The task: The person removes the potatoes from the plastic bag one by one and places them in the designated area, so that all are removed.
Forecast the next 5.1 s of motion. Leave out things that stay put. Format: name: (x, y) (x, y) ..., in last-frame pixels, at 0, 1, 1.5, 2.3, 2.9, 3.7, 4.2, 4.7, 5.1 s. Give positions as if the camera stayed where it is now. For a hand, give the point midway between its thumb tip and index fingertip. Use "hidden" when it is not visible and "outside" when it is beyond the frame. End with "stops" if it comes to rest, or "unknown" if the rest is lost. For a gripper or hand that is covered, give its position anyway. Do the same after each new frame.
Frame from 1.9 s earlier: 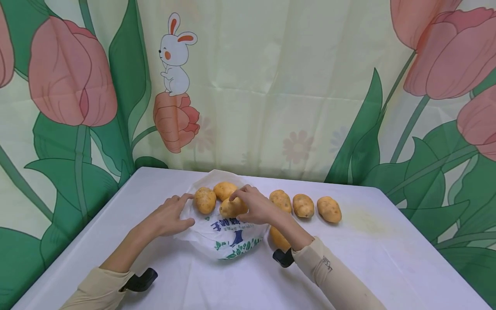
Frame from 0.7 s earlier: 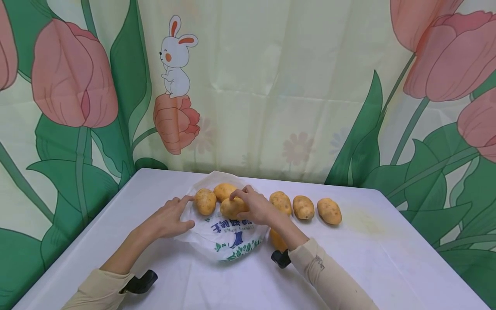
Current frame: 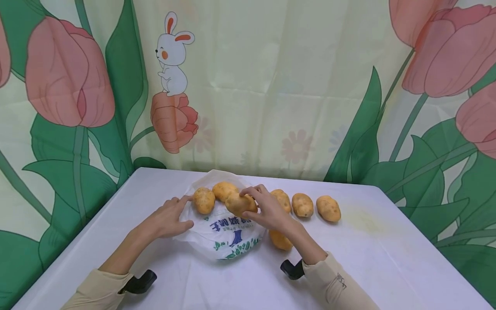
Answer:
yellow-brown potato: (241, 204) (257, 213) (273, 216) (293, 219) (307, 222) (309, 231) stops
right hand: (243, 206) (263, 215) (280, 219) (301, 221) (314, 221) (318, 228) (318, 229) (312, 222) (294, 216)

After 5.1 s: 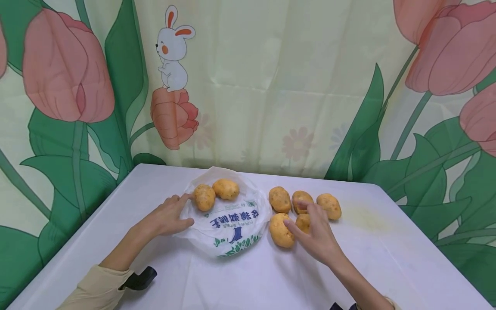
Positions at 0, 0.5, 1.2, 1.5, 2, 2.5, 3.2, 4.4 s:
yellow-brown potato: (204, 198) (204, 198) (204, 198) (204, 198) (204, 198) (203, 198) (201, 198) (231, 207)
right hand: (294, 214) (270, 213) (237, 203) (232, 199) (217, 195) (203, 193) (201, 197) (231, 207)

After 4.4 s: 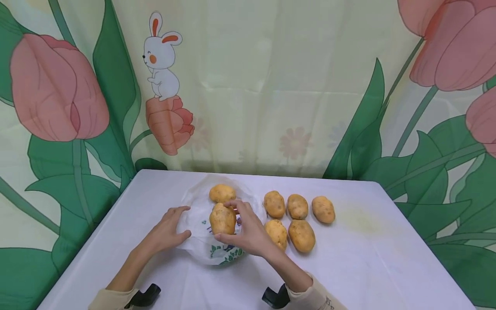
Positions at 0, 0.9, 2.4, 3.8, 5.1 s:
yellow-brown potato: (222, 220) (259, 236) (333, 228) (330, 234) (332, 239)
right hand: (221, 221) (257, 238) (333, 227) (322, 225) (254, 212)

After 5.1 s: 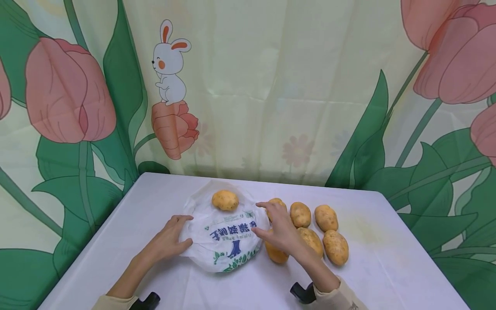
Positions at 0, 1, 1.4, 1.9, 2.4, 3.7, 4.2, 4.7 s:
golden yellow potato: (225, 201) (225, 201) (225, 200) (224, 200) (224, 201) (233, 204) (243, 208) (258, 212)
right hand: (257, 218) (230, 207) (224, 201) (225, 201) (226, 203) (237, 205) (246, 210) (262, 216)

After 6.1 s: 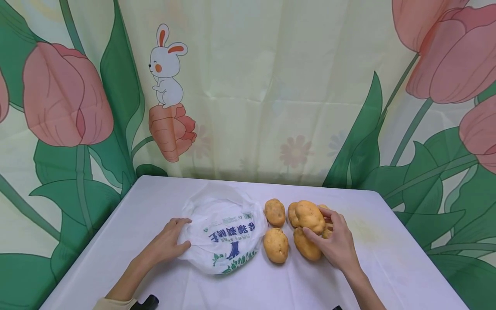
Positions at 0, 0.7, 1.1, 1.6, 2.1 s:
golden yellow potato: (310, 217) (339, 222) (352, 229) (359, 240) (359, 245)
right hand: (316, 219) (345, 225) (358, 232) (366, 241) (367, 247)

